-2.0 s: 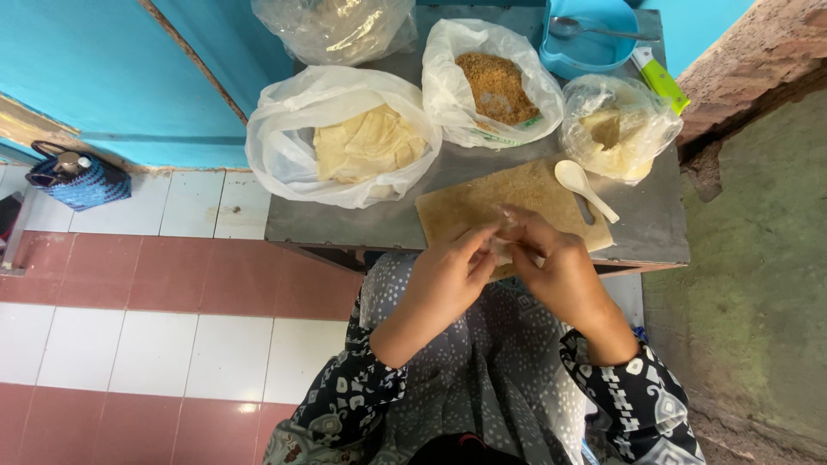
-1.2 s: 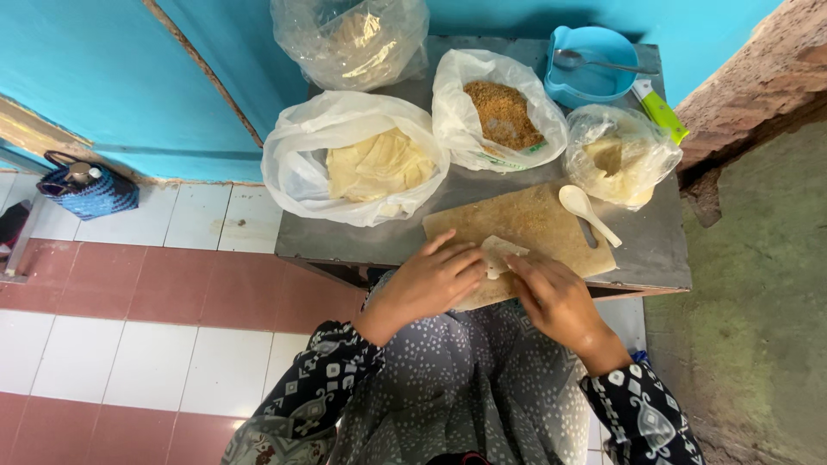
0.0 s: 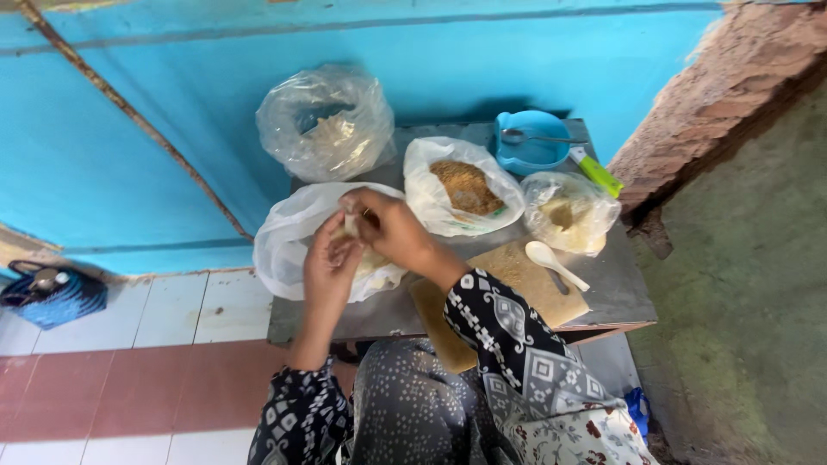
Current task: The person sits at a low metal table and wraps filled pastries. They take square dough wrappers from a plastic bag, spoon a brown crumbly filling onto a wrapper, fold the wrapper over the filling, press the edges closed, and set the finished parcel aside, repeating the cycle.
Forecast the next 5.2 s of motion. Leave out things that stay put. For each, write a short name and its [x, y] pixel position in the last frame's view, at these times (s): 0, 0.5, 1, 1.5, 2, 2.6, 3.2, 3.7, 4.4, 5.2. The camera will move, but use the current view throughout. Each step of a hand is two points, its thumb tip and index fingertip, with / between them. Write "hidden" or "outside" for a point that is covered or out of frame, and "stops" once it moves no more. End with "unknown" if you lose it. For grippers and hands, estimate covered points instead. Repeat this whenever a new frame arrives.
dough wrapper piece: [350, 226] [428, 287] [487, 305] [465, 296] [479, 315] [525, 280] [519, 315] [473, 291] [386, 236] [393, 263]
left hand: [362, 242]/[344, 210] [414, 294]/[416, 283] [456, 304]/[446, 279] [453, 300]/[455, 288] [414, 277]/[405, 246] [454, 298]/[453, 285] [345, 275]/[343, 256] [339, 234]/[337, 225] [375, 255]/[381, 237] [392, 276]/[397, 256]
right hand: [358, 221]/[341, 194] [440, 289]/[436, 259] [499, 302]/[499, 276] [489, 296]/[495, 268] [499, 306]/[503, 286] [523, 294]/[535, 265] [503, 304]/[507, 279] [452, 278]/[454, 251] [397, 226]/[393, 213] [397, 271]/[400, 228]

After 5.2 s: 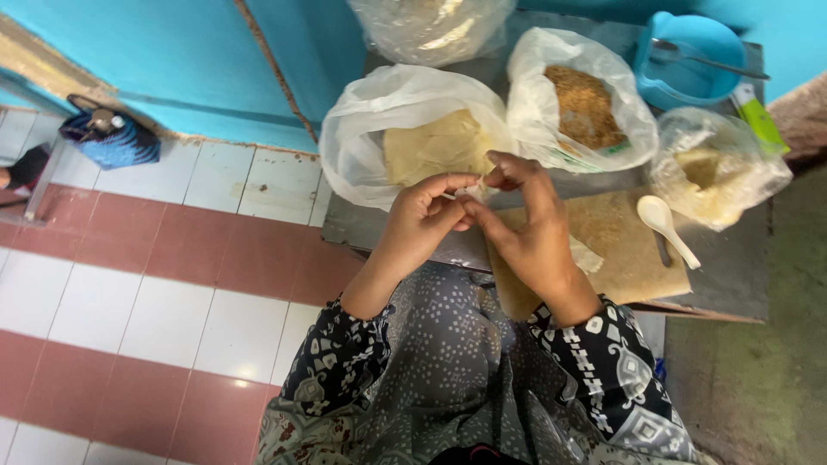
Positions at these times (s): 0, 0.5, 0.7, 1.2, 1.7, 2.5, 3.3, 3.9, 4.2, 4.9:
square dough wrapper: [584, 256] [584, 256] [584, 256] [584, 256] [584, 256] [574, 264] [575, 267] [583, 263] [579, 262] [580, 279]
dough wrapper piece: [476, 191] [550, 259] [574, 268] [602, 243] [601, 254] hidden hidden hidden hidden hidden
left hand: [467, 205]/[477, 182] [546, 250]/[545, 244] [566, 257]/[564, 253] [482, 198]/[485, 191] [416, 157]/[417, 148] [549, 260]/[538, 256] [558, 261]/[557, 249] [547, 273]/[543, 264] [552, 289]/[541, 269] [549, 325]/[550, 277]
right hand: [481, 202]/[502, 151] [574, 252]/[589, 197] [581, 263]/[607, 198] [599, 254]/[610, 212] [607, 258]/[632, 230] [586, 257]/[606, 215] [585, 259]/[605, 225] [578, 293]/[572, 258] [565, 289]/[558, 257] [693, 217]/[684, 178]

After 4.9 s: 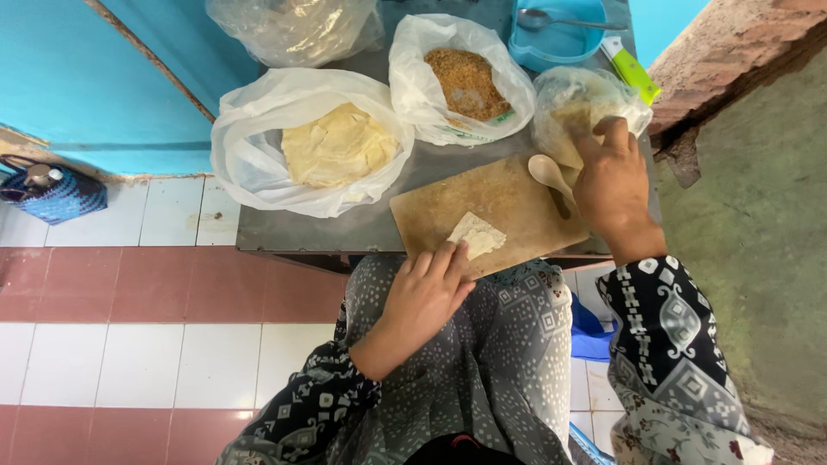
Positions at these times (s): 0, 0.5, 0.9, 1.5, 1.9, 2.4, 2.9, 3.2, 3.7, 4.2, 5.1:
white plastic spoon: [553, 178] [553, 178] [553, 178] [553, 178] [553, 178] [554, 172] [472, 82] [488, 92] [509, 210] [494, 235] [555, 186]
left hand: [471, 288]/[463, 242] [468, 293]/[461, 243] [473, 298]/[464, 243] [480, 300]/[466, 245] [478, 300]/[470, 244] [447, 253]/[450, 222] [457, 235]/[450, 231] [462, 231]/[454, 225] [459, 226]/[447, 224] [456, 231]/[447, 226] [469, 239]/[467, 217]
right hand: [587, 164]/[571, 129] [560, 209]/[543, 184] [511, 239]/[480, 204] [511, 238]/[471, 206] [552, 178]/[564, 122] [577, 188]/[614, 127] [495, 68]/[498, 5] [516, 89]/[529, 43] [550, 215]/[561, 161] [534, 262]/[535, 210] [580, 208]/[606, 156]

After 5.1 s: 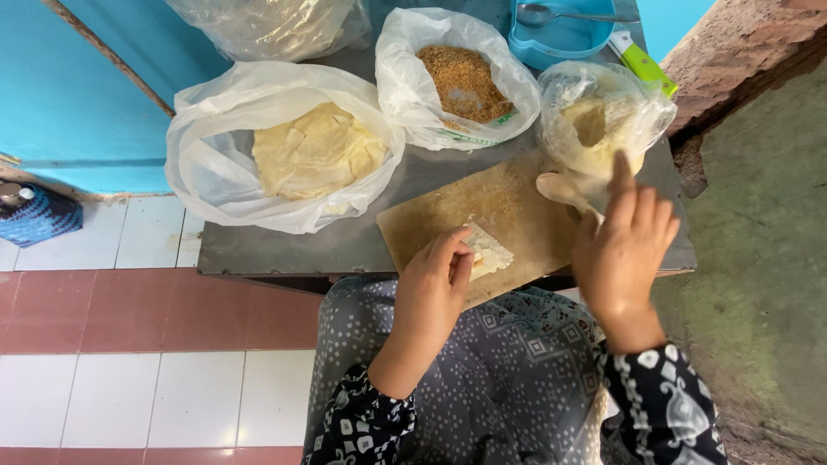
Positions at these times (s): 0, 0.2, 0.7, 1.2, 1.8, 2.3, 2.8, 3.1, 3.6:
square dough wrapper: [485, 253] [482, 251] [481, 247] [477, 251] [473, 238] [478, 240] [470, 236] stops
left hand: [471, 258]/[468, 232] [472, 260]/[469, 251] [476, 257]/[470, 252] [459, 268]/[471, 247] [469, 267]/[471, 252] [475, 252]/[467, 248] [469, 253]/[466, 245] [467, 239]/[452, 239] [468, 240]/[454, 240]
right hand: [597, 219]/[628, 159] [511, 258]/[544, 194] [511, 248]/[534, 176] [498, 262]/[491, 203] [486, 254]/[521, 197] [482, 253]/[512, 184] [480, 251]/[490, 189] [479, 240]/[484, 179] [483, 244]/[487, 196]

